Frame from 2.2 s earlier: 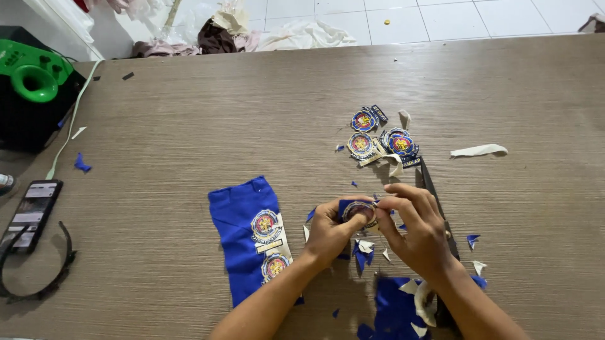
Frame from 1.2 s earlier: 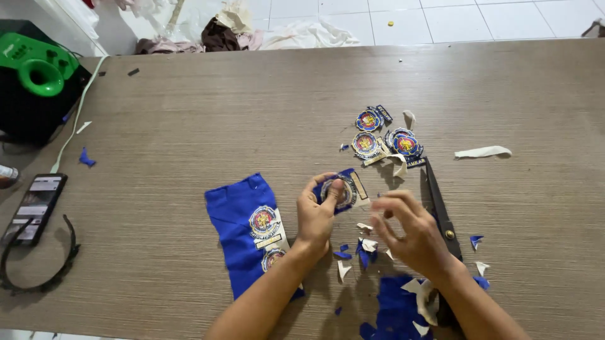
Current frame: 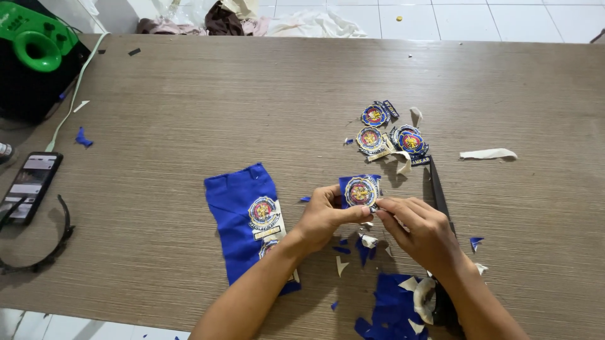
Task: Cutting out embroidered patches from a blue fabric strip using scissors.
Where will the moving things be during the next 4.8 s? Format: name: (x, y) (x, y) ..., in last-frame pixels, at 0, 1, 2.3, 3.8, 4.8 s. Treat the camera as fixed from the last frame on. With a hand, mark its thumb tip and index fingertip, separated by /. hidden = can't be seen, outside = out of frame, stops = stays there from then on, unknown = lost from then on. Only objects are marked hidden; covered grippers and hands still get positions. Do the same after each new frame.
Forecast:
embroidered patch on small blue fabric piece: (361, 192) (367, 197) (366, 192) (361, 195) (385, 192)
left hand: (376, 208)/(368, 197) (378, 214)/(371, 205) (380, 208)/(372, 190) (383, 202)/(379, 211) (336, 168)/(341, 159)
right hand: (377, 211)/(374, 204) (385, 209)/(387, 217) (385, 204)/(386, 204) (426, 187)/(431, 160) (404, 188)/(399, 186)

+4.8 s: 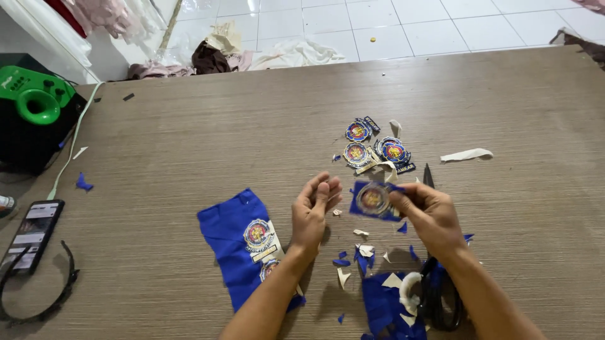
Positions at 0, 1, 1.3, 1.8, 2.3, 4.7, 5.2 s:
embroidered patch on small blue fabric piece: (374, 200) (371, 207) (369, 217) (365, 215) (353, 208) (377, 229) (373, 228)
large black scissors: (435, 257) (435, 257) (435, 257) (435, 257) (435, 257) hidden (418, 299)
left hand: (326, 184)/(330, 174) (363, 206)/(367, 204) (369, 215)/(367, 212) (361, 211)/(359, 209) (373, 218)/(374, 221) (398, 251)/(391, 248) (388, 251)/(388, 249)
right hand: (390, 195)/(386, 194) (390, 197)/(388, 195) (384, 208)/(381, 204) (382, 212)/(378, 214) (407, 219)/(402, 219) unknown

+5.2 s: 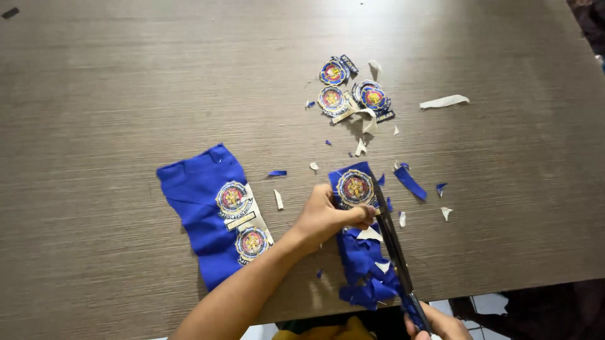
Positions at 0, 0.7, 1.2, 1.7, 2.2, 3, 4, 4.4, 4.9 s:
embroidered patch on small blue fabric piece: (355, 187) (353, 187) (357, 186) (355, 185) (355, 185) (354, 184) (356, 190) (356, 189) (359, 200)
large black scissors: (398, 255) (404, 261) (395, 249) (392, 245) (391, 244) (393, 244) (394, 242) (395, 243) (397, 246)
left hand: (372, 211)/(371, 208) (367, 212)/(365, 204) (375, 210)/(368, 199) (374, 207)/(364, 195) (375, 208)/(364, 194) (373, 207)/(366, 194) (372, 208)/(365, 191) (370, 206)/(364, 190) (369, 212)/(369, 198)
right hand: (415, 325)/(415, 336) (415, 323)/(412, 338) (414, 317)/(401, 322) (411, 315)/(405, 321) (405, 308)/(400, 317) (404, 308)/(403, 315) (406, 308)/(407, 318) (407, 307)/(409, 319) (421, 314)/(400, 312)

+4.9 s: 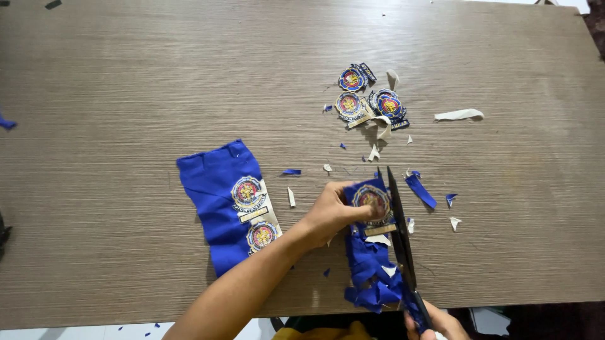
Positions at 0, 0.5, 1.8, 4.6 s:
embroidered patch on small blue fabric piece: (371, 203) (374, 214) (370, 205) (399, 192)
large black scissors: (404, 251) (409, 249) (421, 249) (399, 249)
left hand: (379, 215)/(380, 202) (387, 222)/(385, 215) (380, 218)/(378, 190) (377, 199)/(376, 177)
right hand: (424, 320)/(403, 317) (420, 308)/(404, 313) (421, 310)/(418, 330) (413, 319)/(414, 329)

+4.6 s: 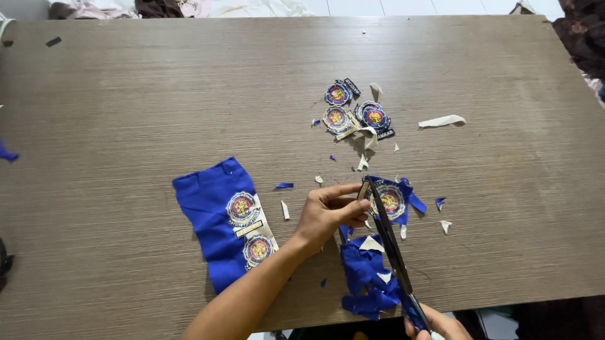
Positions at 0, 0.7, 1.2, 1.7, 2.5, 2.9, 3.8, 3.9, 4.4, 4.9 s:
embroidered patch on small blue fabric piece: (387, 200) (385, 199) (386, 200) (385, 201) (365, 190) (367, 191) (362, 198) (361, 197) (359, 210) (361, 219)
left hand: (366, 208)/(365, 187) (366, 209)/(358, 189) (365, 209)/(355, 189) (365, 208)/(350, 180) (368, 215)/(362, 203) (363, 207)/(361, 210) (370, 218)/(369, 211) (369, 217)/(369, 215) (367, 219)/(366, 214) (370, 224)/(363, 225)
right hand: (412, 326)/(415, 336) (408, 316)/(408, 328) (411, 318)/(412, 326) (407, 316)/(411, 327) (418, 326)/(399, 328) (408, 323)/(398, 326) (407, 297)/(402, 315) (409, 317)/(399, 322) (400, 321)/(402, 321) (406, 318)/(409, 328)

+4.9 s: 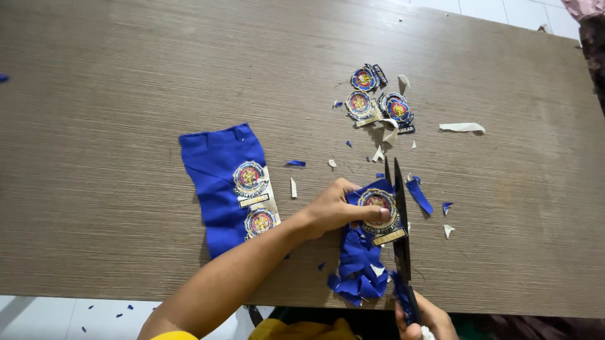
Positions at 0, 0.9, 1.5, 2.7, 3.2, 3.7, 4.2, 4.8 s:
embroidered patch on small blue fabric piece: (377, 209) (373, 194) (373, 201) (372, 203) (375, 206) (380, 210) (374, 194) (376, 205)
left hand: (387, 215)/(378, 215) (381, 194)/(382, 196) (382, 197)/(355, 210) (383, 202)/(354, 210) (386, 204)/(363, 214) (390, 204)/(359, 213) (388, 206)/(385, 199) (389, 215)/(383, 216)

